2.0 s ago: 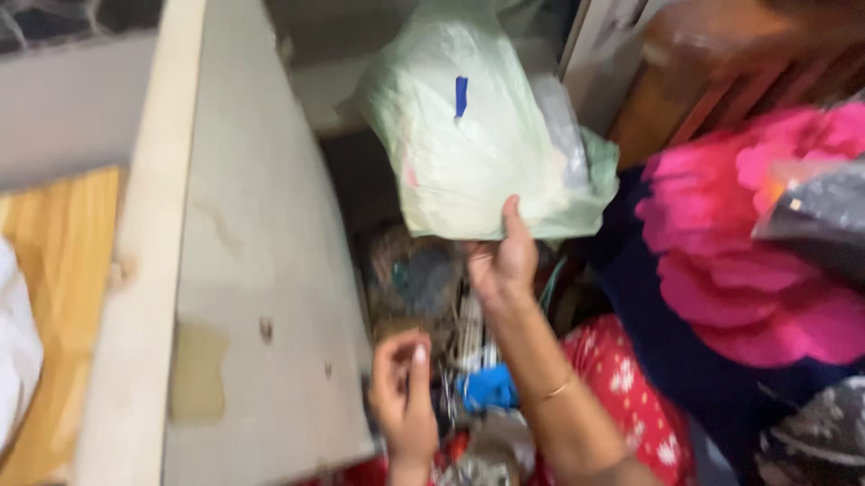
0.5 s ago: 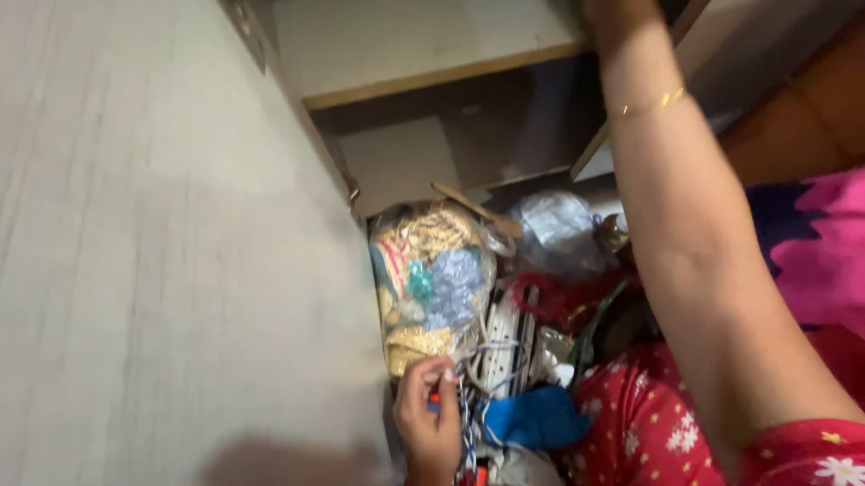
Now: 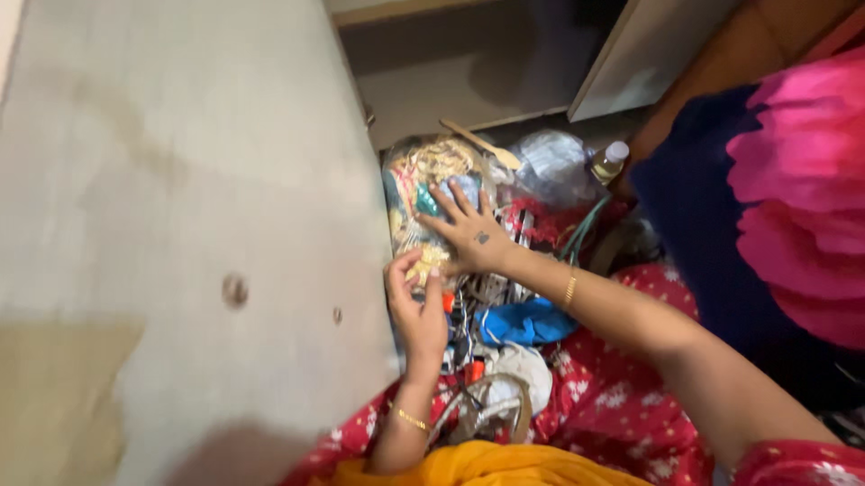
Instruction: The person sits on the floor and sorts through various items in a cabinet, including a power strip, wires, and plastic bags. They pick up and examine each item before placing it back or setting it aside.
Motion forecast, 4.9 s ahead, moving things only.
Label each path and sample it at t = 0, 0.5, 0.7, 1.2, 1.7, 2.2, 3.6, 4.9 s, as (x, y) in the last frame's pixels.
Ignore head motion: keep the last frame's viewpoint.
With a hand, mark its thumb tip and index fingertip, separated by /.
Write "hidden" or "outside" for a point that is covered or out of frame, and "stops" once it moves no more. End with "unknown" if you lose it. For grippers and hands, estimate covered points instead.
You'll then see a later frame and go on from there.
clear plastic bag of gold lace and trims: (432, 200) (445, 201) (446, 203) (440, 204) (441, 213) (480, 220) (439, 206) (448, 190)
left hand: (435, 274)/(419, 255) (442, 280)/(414, 257) (452, 279)/(412, 258) (467, 266)/(438, 250) (445, 268)/(427, 257) (436, 284)/(459, 268) (432, 271)/(438, 275) (447, 231)/(447, 192)
right hand: (441, 276)/(423, 218) (480, 190)/(476, 177) (490, 172)/(486, 163) (450, 255)/(448, 238) (483, 181)/(489, 169) (547, 125)/(534, 123) (465, 208)/(483, 170) (490, 195)/(495, 139)

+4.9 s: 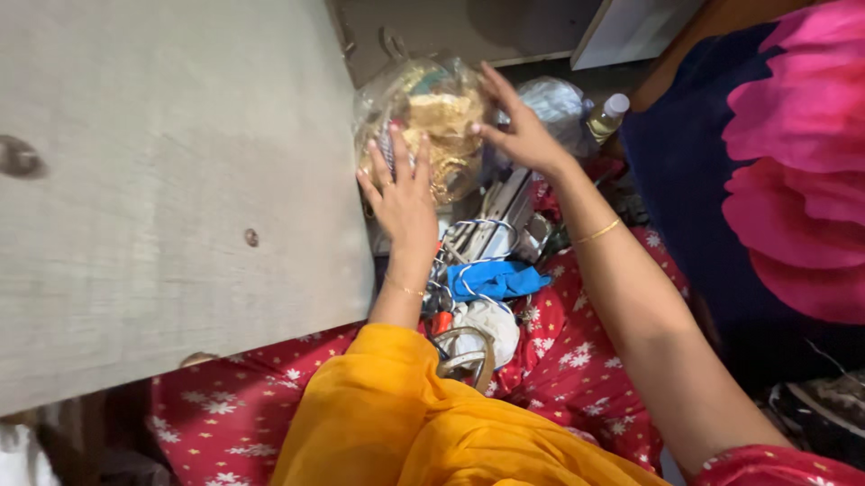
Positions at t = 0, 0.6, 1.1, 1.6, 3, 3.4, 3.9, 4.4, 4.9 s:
clear plastic bag of gold lace and trims: (426, 128) (435, 111) (431, 117) (434, 119) (429, 141) (429, 145) stops
left hand: (421, 175)/(424, 130) (413, 165)/(423, 116) (426, 194)/(429, 125) (418, 182)/(431, 124) (441, 194)/(429, 181) (442, 185)/(431, 187) (446, 199)/(432, 199) (445, 201)/(431, 197) (436, 192)/(434, 182)
right hand: (471, 137)/(481, 72) (463, 188)/(442, 134) (478, 168)/(477, 161) (471, 176)/(461, 149) (471, 153)/(469, 137) (471, 173)/(466, 155) (474, 170)/(462, 162) (475, 141)/(465, 137) (467, 159)/(465, 152)

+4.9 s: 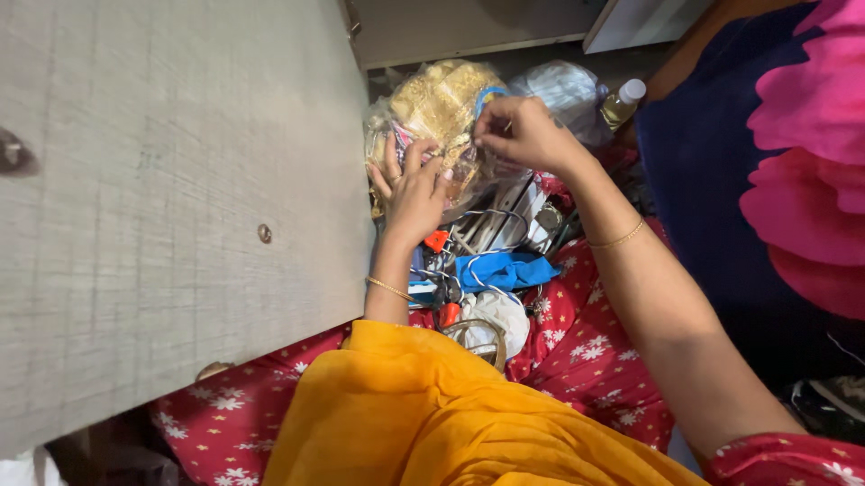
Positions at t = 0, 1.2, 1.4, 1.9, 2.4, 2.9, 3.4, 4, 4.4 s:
clear plastic bag of gold lace and trims: (439, 131) (437, 132) (435, 125) (434, 108) (475, 105) (486, 108) (462, 113) (453, 125) (450, 134)
left hand: (448, 178)/(446, 166) (428, 221)/(390, 192) (420, 189)/(389, 166) (407, 166)/(377, 139) (438, 195)/(395, 164) (446, 206)/(403, 166) (486, 192)/(436, 160) (465, 197)/(450, 180) (457, 202)/(443, 189)
right hand: (481, 144)/(479, 137) (496, 113)/(507, 105) (485, 128)/(494, 93) (445, 145)/(454, 99) (558, 67)/(525, 74) (566, 77)/(526, 82) (543, 105)/(513, 108) (509, 91)/(545, 61) (450, 176)/(444, 129)

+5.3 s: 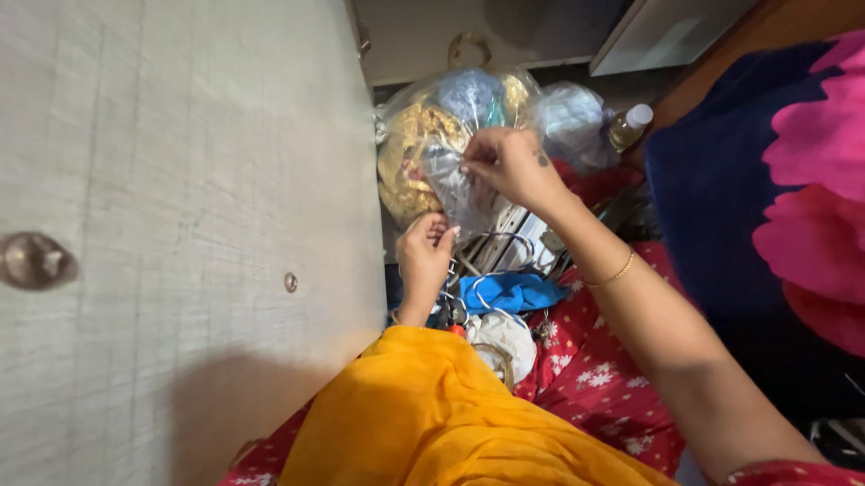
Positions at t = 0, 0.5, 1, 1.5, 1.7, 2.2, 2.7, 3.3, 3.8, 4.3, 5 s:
clear plastic bag of gold lace and trims: (456, 146) (459, 150) (454, 149) (454, 176) (458, 175) (509, 60) (476, 60) (434, 105) (547, 50) outside hidden
left hand: (455, 229)/(445, 222) (459, 241)/(450, 196) (452, 239)/(450, 208) (416, 212)/(412, 200) (413, 218)/(395, 196) (418, 230)/(397, 201) (428, 227)/(415, 198) (407, 202)/(383, 176) (443, 204)/(398, 156) (439, 206)/(401, 164) (433, 201)/(397, 160)
right hand: (469, 167)/(474, 157) (484, 202)/(489, 193) (470, 163)/(475, 143) (444, 137)/(468, 100) (483, 112)/(492, 105) (620, 65)/(583, 46) (571, 67)/(555, 76) (503, 96)/(502, 91) (604, 64)/(576, 47) (449, 69)/(459, 18) outside

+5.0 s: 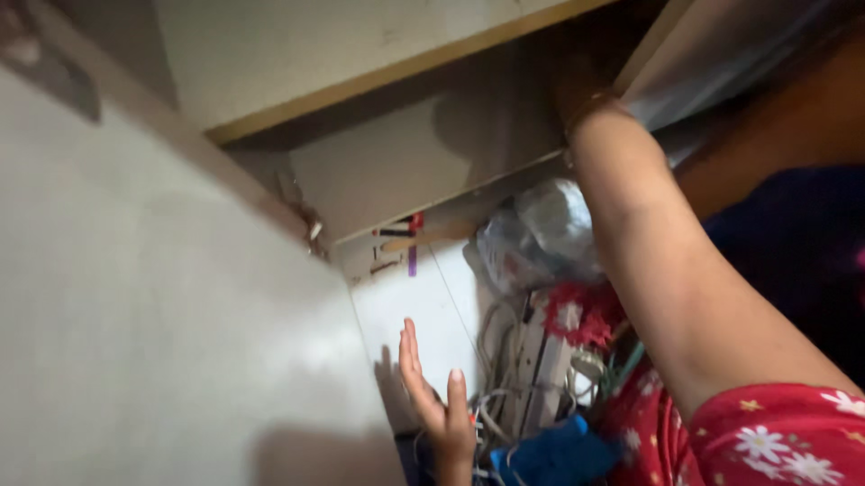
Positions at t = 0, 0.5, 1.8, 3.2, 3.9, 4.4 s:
knotted bluish-white plastic bag of beads: (538, 236) (538, 236) (538, 236) (519, 234) (509, 268) (516, 338)
left hand: (456, 373)/(404, 333) (456, 351)/(404, 317) (482, 344)/(448, 313) (511, 401)/(481, 367) (505, 398)/(457, 368) (470, 410)/(429, 357)
right hand: (523, 61)/(548, 34) (508, 29)/(528, 19) outside (524, 262)/(536, 197) (528, 283)/(524, 229) (584, 351)/(558, 274)

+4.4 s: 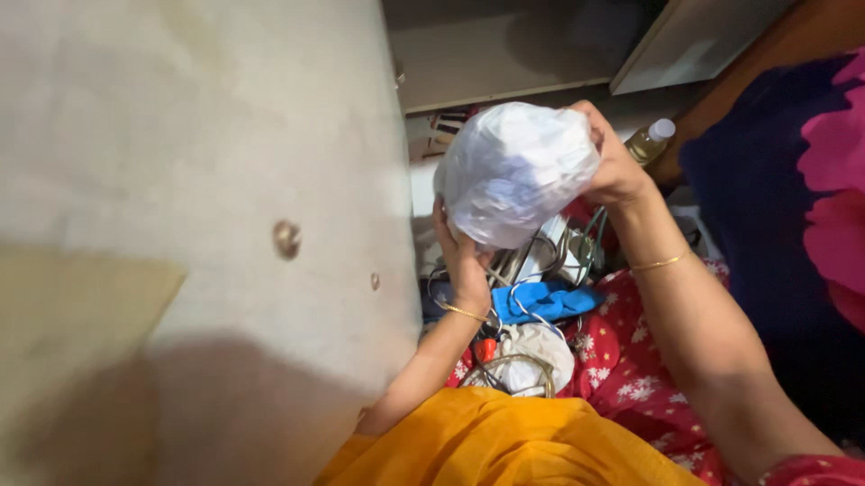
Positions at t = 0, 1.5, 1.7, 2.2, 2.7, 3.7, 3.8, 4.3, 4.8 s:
knotted bluish-white plastic bag of beads: (516, 173) (561, 165) (545, 152) (463, 200) (457, 200) (457, 187) stops
left hand: (468, 225)/(436, 202) (582, 296)/(595, 248) (545, 255)/(533, 210) (489, 239)/(433, 225) (479, 241)/(437, 228) (431, 231)/(432, 216) (432, 230)/(433, 215) (437, 231)/(442, 215) (426, 231)/(439, 213)
right hand: (570, 181)/(561, 121) (589, 149)/(519, 149) (587, 130)/(521, 130) (493, 170)/(499, 159) (499, 219)/(486, 179) (468, 192)/(478, 143) (471, 189)/(479, 142) (478, 191)/(481, 141) (473, 197)/(502, 161)

